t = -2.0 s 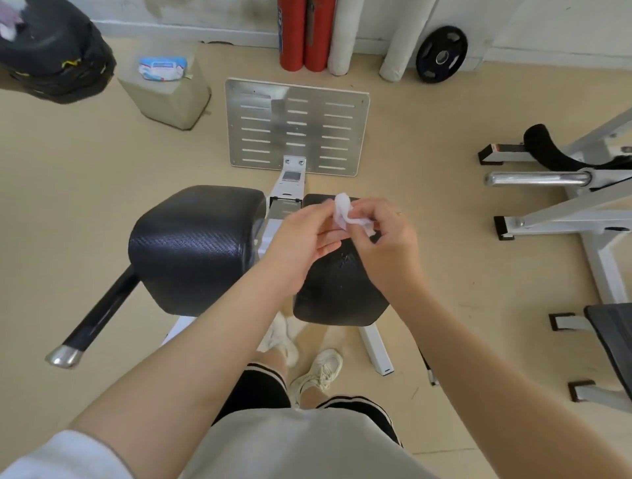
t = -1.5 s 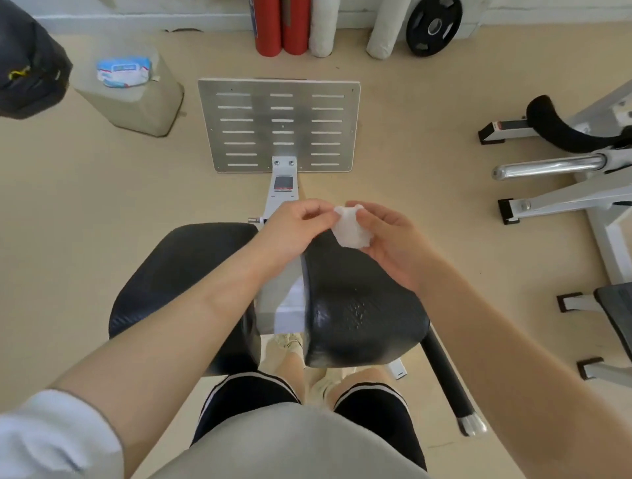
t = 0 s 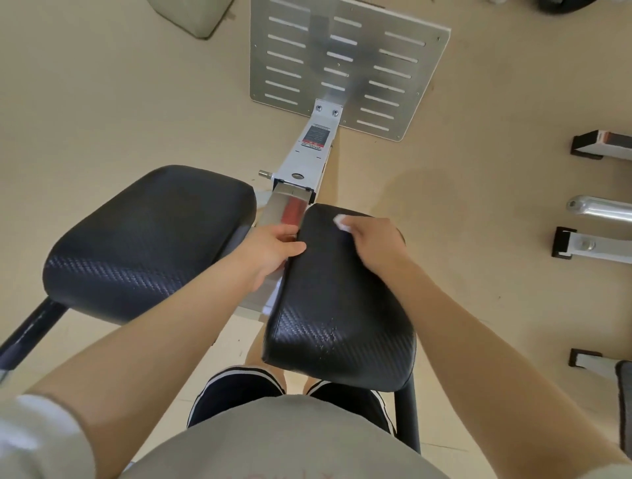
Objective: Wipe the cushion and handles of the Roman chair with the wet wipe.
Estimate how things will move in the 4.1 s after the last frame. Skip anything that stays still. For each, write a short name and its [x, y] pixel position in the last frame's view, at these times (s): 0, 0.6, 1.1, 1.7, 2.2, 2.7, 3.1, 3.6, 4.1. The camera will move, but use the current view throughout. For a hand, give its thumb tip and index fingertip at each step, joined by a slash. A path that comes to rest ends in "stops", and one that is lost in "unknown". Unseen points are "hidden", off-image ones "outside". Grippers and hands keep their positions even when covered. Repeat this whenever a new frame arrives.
white wet wipe: [342, 222] [318, 229] [303, 237] [318, 245] [392, 261] [361, 263] [288, 268] [360, 285] [406, 309]
left hand: [303, 246]/[303, 230] [302, 244]/[307, 236] [290, 245]/[300, 236] [280, 246]/[298, 238] [292, 243]/[298, 242] [285, 239]/[297, 250] [276, 253]/[295, 257] [272, 273]/[288, 270] [264, 305]/[282, 290]
right hand: [342, 223]/[338, 225] [326, 235]/[314, 232] [313, 238]/[304, 232] [343, 257]/[320, 237] [407, 282]/[392, 257] [374, 278]/[356, 256] [299, 274]/[296, 270] [381, 300]/[360, 279] [416, 321]/[405, 297]

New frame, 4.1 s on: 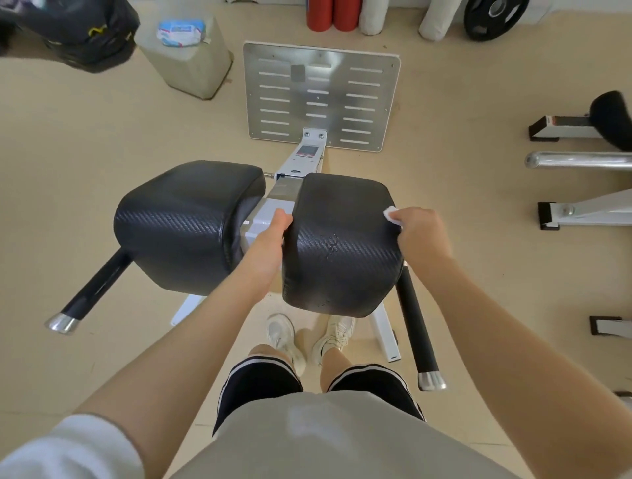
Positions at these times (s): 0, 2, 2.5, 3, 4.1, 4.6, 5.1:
white wet wipe: [391, 214] [376, 238] [367, 239] [297, 285] [328, 296] [373, 264] [394, 262]
left hand: [280, 209]/[293, 215] [277, 230]/[305, 228] [265, 255]/[287, 244] [256, 247]/[286, 242] [277, 262]/[284, 246] [288, 263]/[277, 244] [293, 272]/[278, 249]
right hand: [399, 218]/[389, 210] [374, 266]/[366, 249] [351, 265]/[351, 239] [318, 300]/[299, 285] [334, 314]/[333, 305] [364, 276]/[369, 281] [399, 271]/[393, 270]

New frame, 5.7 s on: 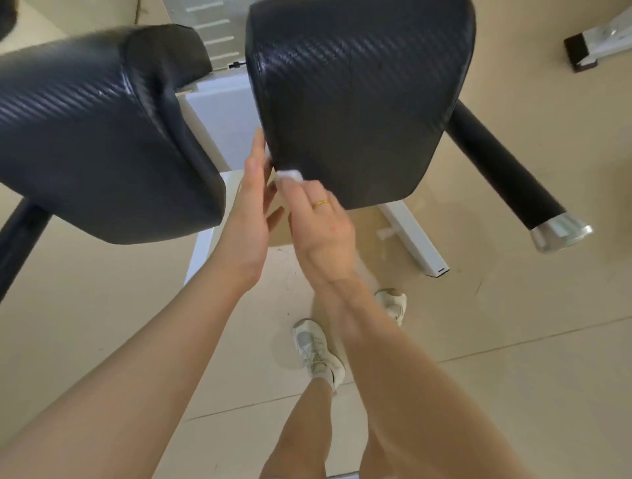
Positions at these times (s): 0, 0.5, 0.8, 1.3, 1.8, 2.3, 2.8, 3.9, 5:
white wet wipe: [288, 177] [355, 193] [300, 161] [248, 15] [243, 14] [252, 18] [258, 19] outside [431, 9]
left hand: [258, 141]/[281, 119] [258, 143]/[271, 118] [216, 130]/[240, 112] [242, 48]/[230, 46] [266, 21]/[252, 47] outside/[254, 47] outside outside outside
right hand: [292, 204]/[286, 178] [352, 203]/[343, 206] [316, 179]/[288, 168] outside/[221, 8] [239, 17]/[256, 15] [247, 9]/[261, 24] [260, 5]/[266, 24] outside/[309, 4] [442, 11]/[426, 10]

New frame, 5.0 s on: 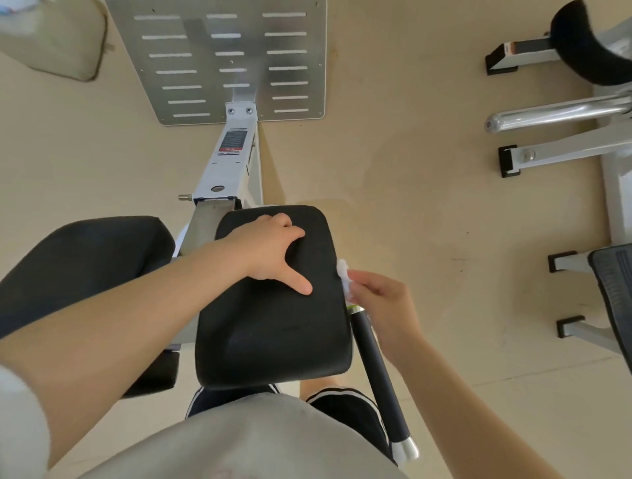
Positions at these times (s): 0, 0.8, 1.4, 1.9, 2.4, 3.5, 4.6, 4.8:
white wet wipe: [344, 277] [348, 284] [355, 356] [342, 374] [303, 379] [195, 475] [409, 424] [397, 394]
left hand: [313, 288]/[307, 225] [336, 345]/[328, 276] [326, 362]/[326, 294] [217, 415]/[188, 377] [226, 400]/[209, 362] [159, 473]/[177, 453] [384, 396]/[388, 396] [388, 396]/[377, 396]
right hand: [350, 283]/[340, 275] [346, 284]/[354, 320] [360, 353]/[351, 370] [346, 381]/[333, 372] [288, 379]/[291, 378] [206, 452]/[193, 450] [413, 415]/[419, 408] [396, 375]/[404, 375]

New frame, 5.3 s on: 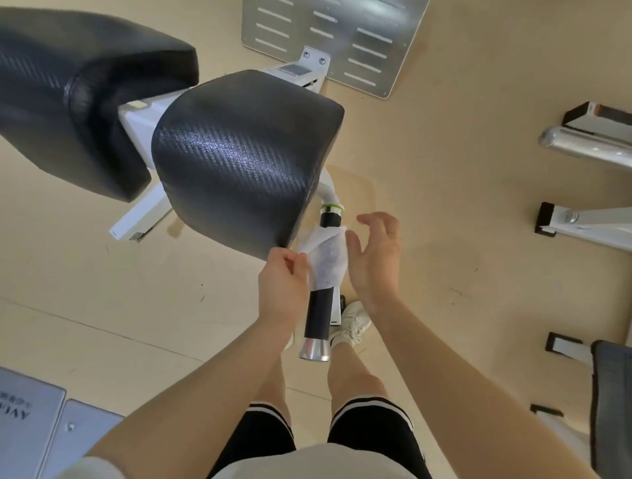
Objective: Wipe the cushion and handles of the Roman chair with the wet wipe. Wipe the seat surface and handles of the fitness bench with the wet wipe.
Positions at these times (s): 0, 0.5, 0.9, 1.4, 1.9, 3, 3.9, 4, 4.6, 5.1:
white wet wipe: [325, 256] [335, 237] [315, 261] [328, 246] [322, 273] [304, 276] [337, 337] [338, 334] outside hidden
left hand: [297, 249]/[296, 258] [292, 261]/[294, 265] [292, 265]/[306, 256] [313, 272]/[329, 250] [304, 270]/[322, 251] [264, 269]/[282, 268] [314, 276]/[329, 252] [322, 275]/[339, 255] outside unknown
right hand: [351, 230]/[358, 218] [317, 261]/[314, 247] [323, 265]/[319, 271] [343, 228]/[331, 227] [339, 268]/[325, 265] [313, 267]/[307, 268] [335, 341]/[312, 338] [338, 324]/[324, 320] outside unknown

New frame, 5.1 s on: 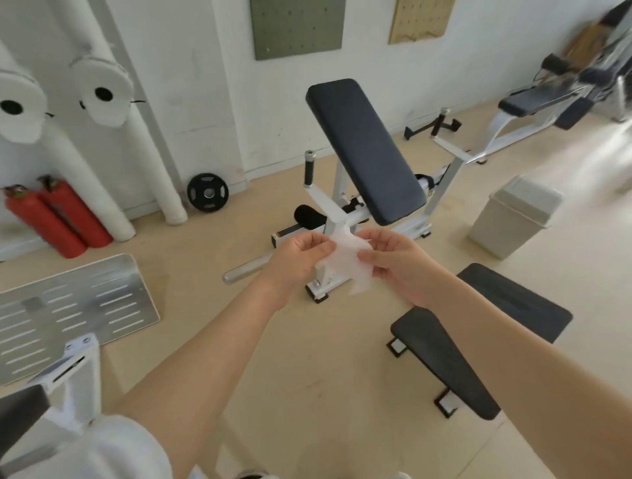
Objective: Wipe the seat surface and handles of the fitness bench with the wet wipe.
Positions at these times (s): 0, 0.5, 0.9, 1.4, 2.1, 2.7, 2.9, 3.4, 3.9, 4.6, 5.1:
white wet wipe: [347, 258] [390, 217] [390, 147] [394, 115] [383, 104] [341, 96] [318, 84] [323, 107] [329, 108] [340, 113] [344, 116]
left hand: [334, 242]/[336, 247] [376, 198]/[381, 200] [390, 131]/[385, 141] [389, 110]/[398, 116] [381, 99]/[382, 106] [337, 119]/[316, 99] [336, 121]/[314, 101] [342, 127]/[314, 114] [335, 121]/[314, 101] [336, 121]/[314, 104] [345, 119]/[317, 112]
right hand: [356, 254]/[353, 240] [400, 218]/[393, 215] [398, 146]/[399, 139] [394, 114]/[392, 97] [384, 98]/[387, 94] [340, 89]/[335, 88] [322, 82]/[315, 79] [325, 105]/[321, 106] [331, 108]/[327, 108] [343, 111]/[339, 114] [348, 114]/[344, 116]

